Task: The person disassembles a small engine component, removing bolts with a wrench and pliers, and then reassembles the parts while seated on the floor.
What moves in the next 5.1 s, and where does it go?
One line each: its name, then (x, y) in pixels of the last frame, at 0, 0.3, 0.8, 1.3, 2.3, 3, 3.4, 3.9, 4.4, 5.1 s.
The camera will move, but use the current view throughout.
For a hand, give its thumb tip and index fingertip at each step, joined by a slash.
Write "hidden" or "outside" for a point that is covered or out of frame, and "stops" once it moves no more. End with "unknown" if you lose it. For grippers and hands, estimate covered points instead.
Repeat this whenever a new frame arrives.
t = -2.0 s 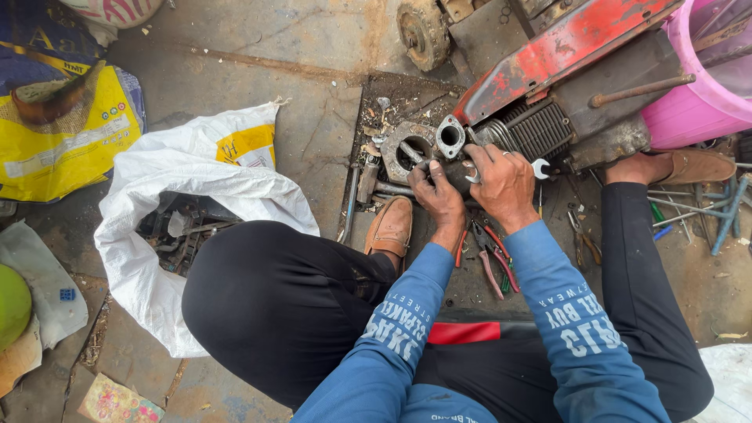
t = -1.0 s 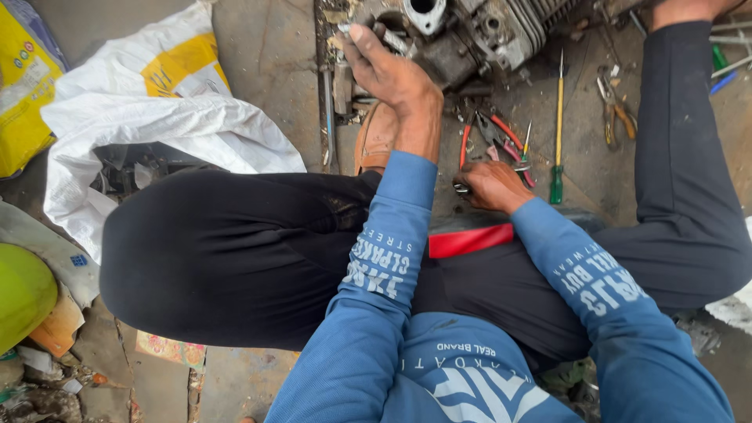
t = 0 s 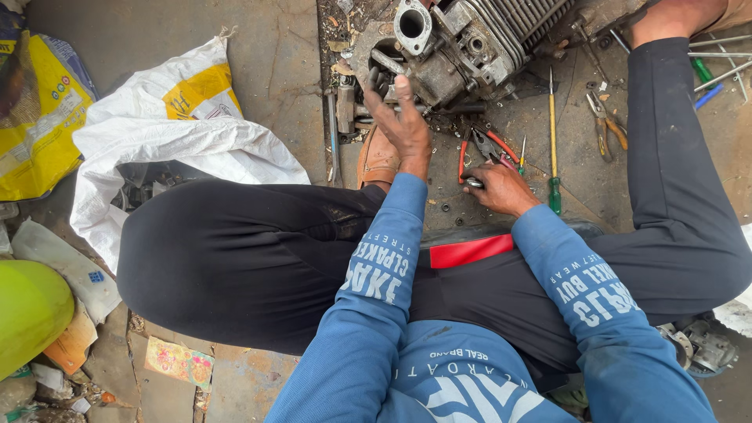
silver open-end wrench: (474, 182) (471, 182) (471, 182) (471, 183) (484, 166) (494, 169) (495, 174) (492, 177) (490, 171) (493, 165)
grey metal valve cover: (437, 79) (429, 83) (430, 86) (427, 86) (426, 79) (426, 74) (416, 85) (415, 90) (425, 83) (419, 90)
left hand: (399, 80)/(376, 71) (432, 88)/(391, 83) (437, 84)/(401, 89) (434, 86)/(403, 88) (397, 93)/(400, 88) (386, 63)/(411, 48) (378, 57)/(415, 47) (387, 64)/(410, 53) (392, 93)/(402, 81) (412, 89)/(409, 91)
right hand: (465, 191)/(466, 176) (462, 192)/(467, 174) (462, 192)/(467, 174) (462, 193)/(466, 174) (470, 169)/(478, 169) (485, 171)/(478, 173) (481, 174)/(483, 179) (481, 180)/(481, 174) (489, 166)/(489, 164) (487, 165)/(483, 163)

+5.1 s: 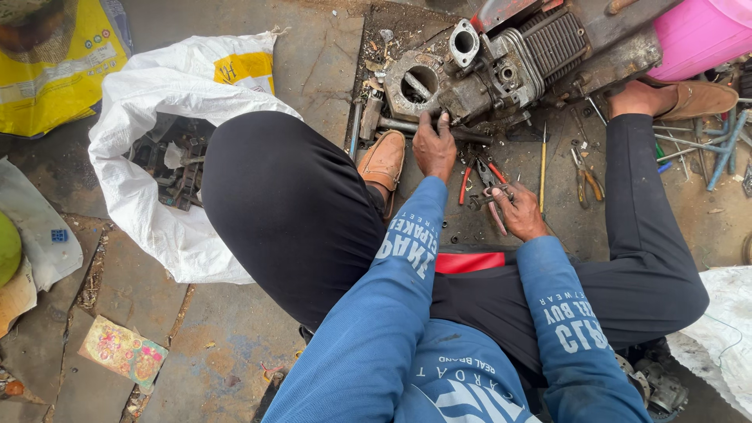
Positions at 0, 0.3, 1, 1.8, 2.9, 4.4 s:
left hand: (443, 112)/(436, 116) (440, 111)/(434, 113) (436, 105)/(433, 117) (432, 106)/(428, 115) (425, 105)/(428, 123) (472, 106)/(446, 108)
right hand: (495, 190)/(489, 190) (492, 191)/(490, 192) (490, 195)/(494, 199) (490, 194)/(495, 196) (489, 194)/(493, 197) (488, 204)/(496, 196)

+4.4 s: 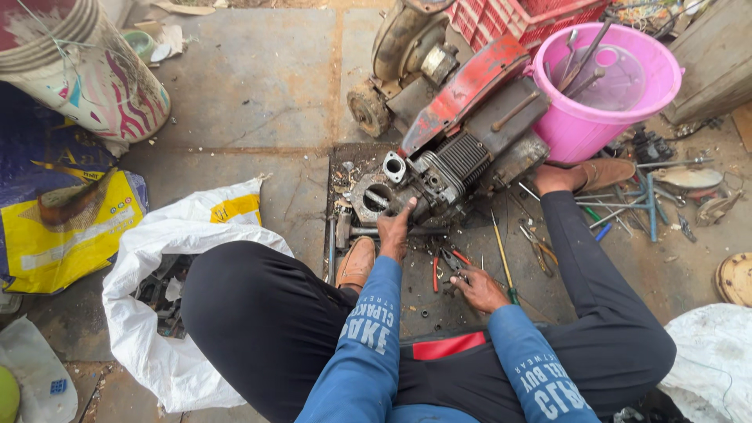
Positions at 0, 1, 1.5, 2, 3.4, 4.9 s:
silver open-end wrench: (461, 278) (459, 275) (477, 263) hidden hidden (452, 272)
grey metal valve cover: (411, 207) (393, 243) (446, 254) (492, 241) (511, 212) (514, 239)
left hand: (414, 202)/(397, 207) (388, 238)/(389, 239) (431, 245)/(442, 245) (460, 222)/(490, 226) (477, 198)/(516, 196) (452, 193)/(494, 158)
right hand: (453, 280)/(460, 272) (450, 276)/(458, 268) (472, 265)/(472, 266) (469, 244)/(467, 237) (466, 251)/(476, 223) (478, 266)/(541, 222)

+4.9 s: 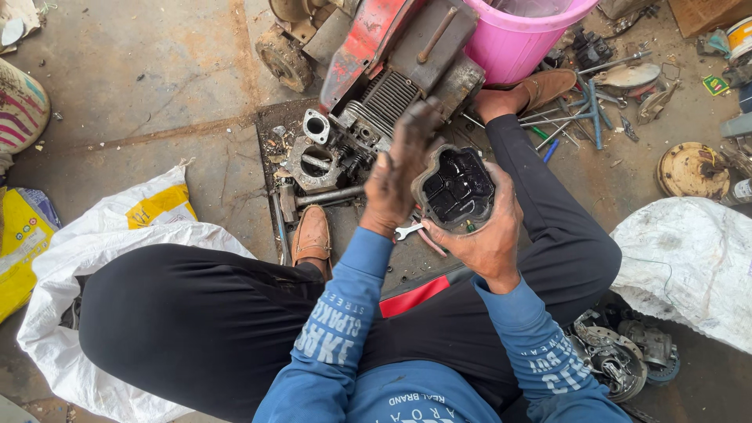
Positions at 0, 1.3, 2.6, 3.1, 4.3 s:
left hand: (380, 152)/(423, 102) outside (324, 180)/(331, 175) (331, 161)/(332, 162) (373, 159)/(361, 151)
right hand: (425, 223)/(481, 164) outside (433, 215)/(438, 205) stops

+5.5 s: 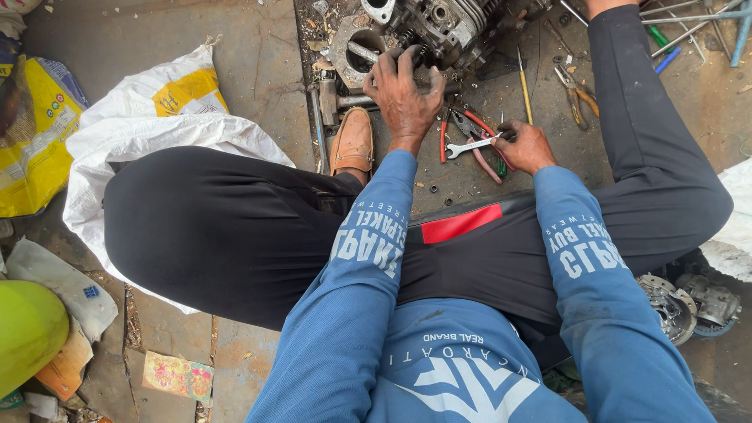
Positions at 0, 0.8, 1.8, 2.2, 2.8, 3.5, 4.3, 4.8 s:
silver open-end wrench: (474, 146) (474, 146) (475, 150) (472, 145) (476, 126) (449, 96) (481, 106) (478, 108)
left hand: (433, 72)/(416, 53) (433, 147)/(426, 137) (384, 79)/(379, 69) (377, 77)/(371, 64) (383, 56)/(389, 42) (436, 91)/(434, 72) (442, 71)/(426, 77) (437, 72)/(419, 83)
right hand: (495, 142)/(504, 129) (495, 144)/(507, 133) (491, 148)/(489, 138) (492, 153)/(492, 142) (486, 136)/(489, 132) (460, 117)/(468, 111) (487, 127)/(495, 121) (485, 129)/(493, 125)

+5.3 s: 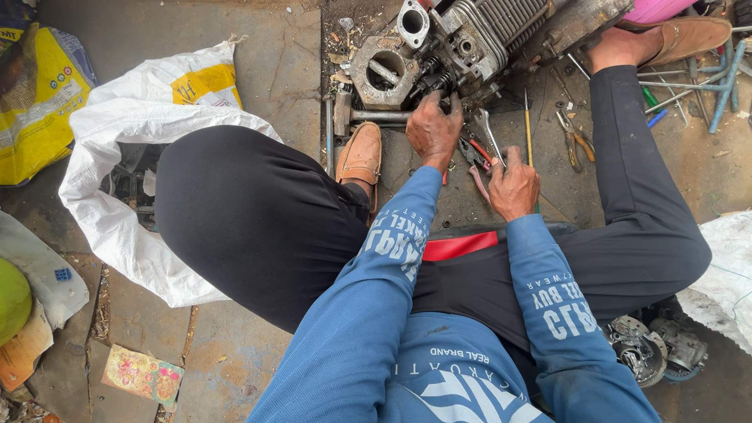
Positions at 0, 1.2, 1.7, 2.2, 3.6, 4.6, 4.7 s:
silver open-end wrench: (490, 136) (487, 140) (490, 142) (489, 141) (483, 156) (454, 121) (451, 120)
small dark rocker arm: (445, 102) (434, 105) (398, 122) (390, 109) hidden hidden hidden
left hand: (454, 96)/(441, 96) (442, 100)/(436, 106) (412, 122)/(408, 132) (399, 113)/(393, 118) unknown
right hand: (496, 158)/(502, 155) (494, 160)/(500, 157) (494, 161)/(501, 160) (495, 160)/(502, 160) (491, 176)/(497, 166) (466, 138)/(474, 136) (462, 139)/(471, 136)

